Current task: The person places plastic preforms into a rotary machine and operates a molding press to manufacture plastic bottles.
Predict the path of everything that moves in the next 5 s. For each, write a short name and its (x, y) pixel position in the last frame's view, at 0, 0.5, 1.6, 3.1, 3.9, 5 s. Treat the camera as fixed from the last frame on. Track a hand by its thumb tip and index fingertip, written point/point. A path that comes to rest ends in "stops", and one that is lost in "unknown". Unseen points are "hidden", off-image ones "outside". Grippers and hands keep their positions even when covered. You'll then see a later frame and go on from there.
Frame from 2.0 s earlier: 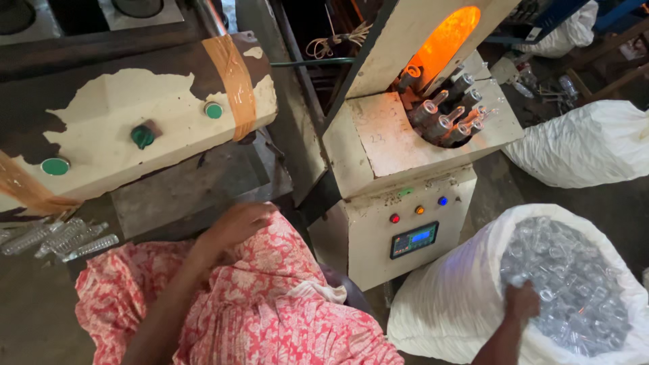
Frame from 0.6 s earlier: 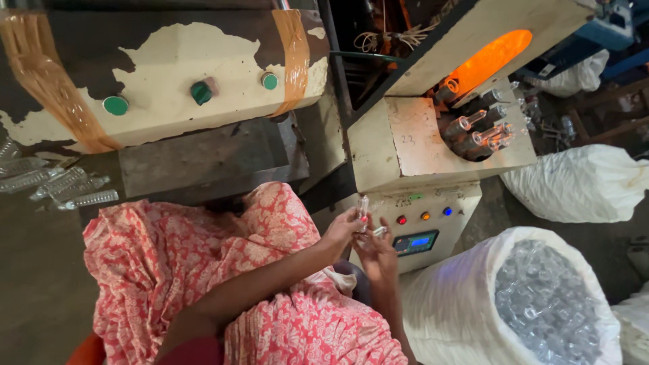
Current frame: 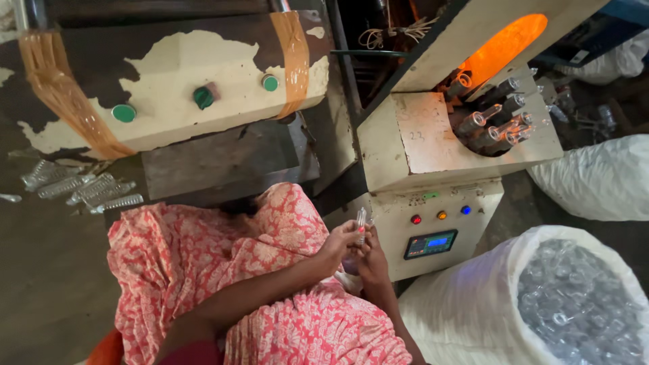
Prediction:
handful of clear plastic preforms: (363, 223) (355, 221) (358, 221) (378, 191) hidden hidden
left hand: (362, 231)/(368, 228) (352, 223)/(356, 219) (346, 222)/(352, 219) (378, 203)/(375, 181) (317, 198)/(322, 197) (416, 314)/(418, 314)
right hand: (369, 230)/(365, 227) (370, 229)/(368, 219) (370, 225)/(375, 215) (386, 195)/(381, 189) (468, 77)/(470, 72) (535, 298)/(559, 300)

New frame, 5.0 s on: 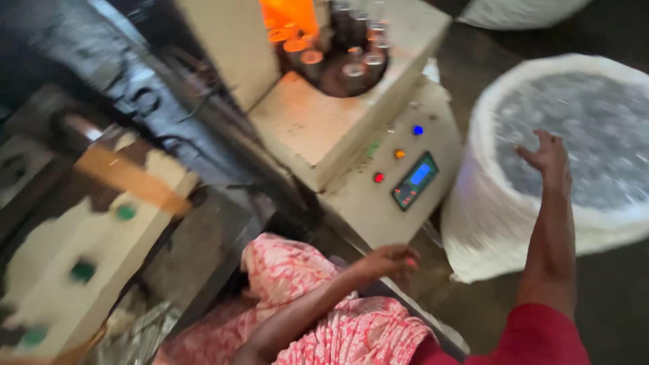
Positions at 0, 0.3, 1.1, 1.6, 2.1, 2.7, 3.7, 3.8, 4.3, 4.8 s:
handful of clear plastic preforms: hidden hidden hidden (545, 161) (352, 239) (277, 274) (277, 302) (259, 296) (278, 292) (277, 290)
left hand: (413, 264)/(419, 259) (399, 267)/(403, 263) (406, 278)/(403, 269) (396, 273)/(400, 264) (334, 235)/(348, 223) (266, 280)/(264, 264) (288, 305)/(292, 288) (274, 295)/(280, 278) (296, 300)/(269, 247) (294, 304)/(264, 258)
right hand: (512, 149)/(534, 130) (493, 153)/(518, 121) (491, 157)/(503, 141) (543, 144)/(563, 142) (363, 247)/(358, 239) (291, 280)/(286, 264) (279, 316)/(262, 296) (276, 315)/(257, 287) (279, 308)/(270, 297) (277, 298)/(269, 289)

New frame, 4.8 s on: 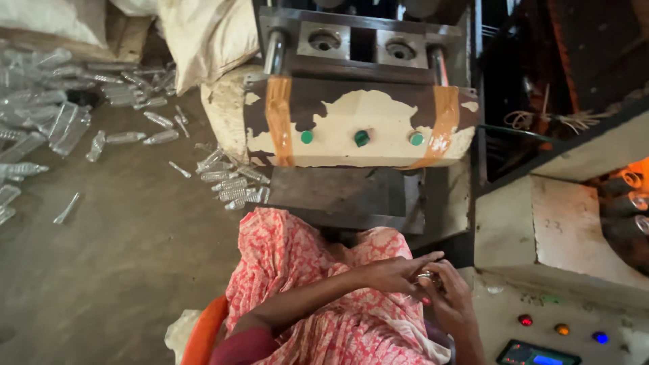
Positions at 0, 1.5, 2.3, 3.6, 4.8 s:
handful of clear plastic preforms: (426, 277) (410, 296) (410, 292) hidden hidden
left hand: (423, 298)/(440, 250) (402, 309)/(420, 294) (401, 313)/(419, 296) (388, 309)/(397, 303) (369, 235)/(376, 228)
right hand: (422, 281)/(427, 269) (416, 297)/(414, 287) (414, 296)/(412, 286) (424, 302)/(430, 299) (639, 163)/(645, 158)

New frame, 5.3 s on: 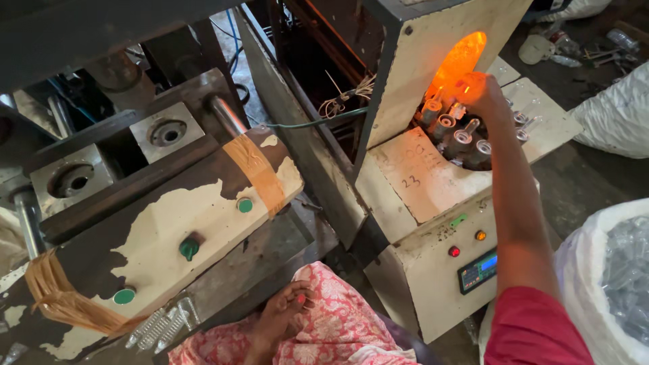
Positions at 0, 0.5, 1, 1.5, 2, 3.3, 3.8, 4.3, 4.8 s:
clear plastic preform: hidden hidden hidden (424, 168) (362, 243) (63, 167) (99, 152) (62, 180) (62, 180)
clear plastic preform: hidden hidden hidden hidden hidden (222, 131) (159, 120) (163, 123) (163, 123)
left hand: (301, 296)/(308, 285) (305, 298)/(311, 286) (316, 301)/(322, 292) (359, 243)/(367, 231) (345, 253)/(353, 246) (69, 165)/(56, 158) (118, 151)/(106, 150) (117, 206)/(72, 191) (140, 261)/(88, 236)
right hand: (449, 99)/(454, 86) (453, 108)/(460, 97) (449, 98)/(455, 84) (434, 166)/(432, 152) (474, 62)/(465, 61) (238, 125)/(227, 113) (166, 123)/(161, 117) (205, 150)/(193, 119) (250, 190)/(232, 151)

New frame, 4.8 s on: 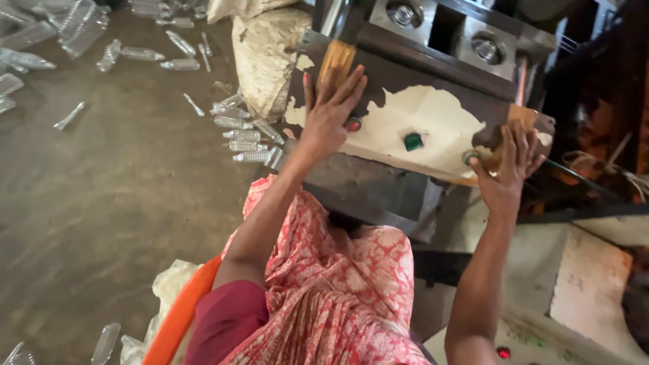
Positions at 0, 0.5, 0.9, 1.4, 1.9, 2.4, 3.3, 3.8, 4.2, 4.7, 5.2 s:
left hand: (357, 126)/(364, 76) (355, 128)/(363, 83) (360, 130)/(370, 92) (371, 134)/(381, 98) (372, 131)/(372, 96) (360, 117)/(362, 84) (353, 120)/(355, 86) unknown
right hand: (466, 164)/(503, 127) (470, 162)/(502, 126) (504, 242)/(519, 227) outside outside outside outside outside outside outside outside

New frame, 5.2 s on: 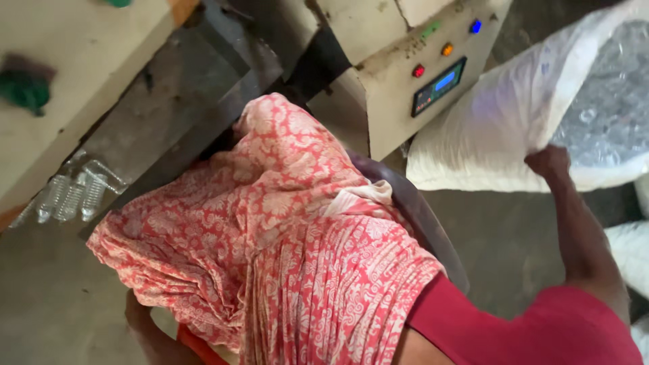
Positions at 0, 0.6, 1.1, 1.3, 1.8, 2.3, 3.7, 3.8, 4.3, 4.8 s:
open white sack of preforms: (553, 117) (553, 117) (553, 117) (553, 117) (553, 117) (586, 99) (532, 159) (533, 162) (524, 162) (524, 162)
left hand: (161, 272)/(152, 262) (141, 288)/(127, 281) (187, 232)/(185, 224) (345, 152)/(352, 131) (497, 140)/(492, 144) (490, 151)/(492, 150) (426, 208)/(431, 192) (422, 207)/(436, 189) (400, 206)/(422, 180) (427, 176)/(443, 155)
right hand: (519, 155)/(534, 151) (513, 155)/(523, 153) (511, 161)/(516, 162) (504, 170)/(524, 150) (517, 170)/(534, 160) (504, 180)/(510, 173) (467, 127)/(474, 112) (465, 130)/(472, 118) (500, 164)/(503, 150) (507, 162)/(505, 151)

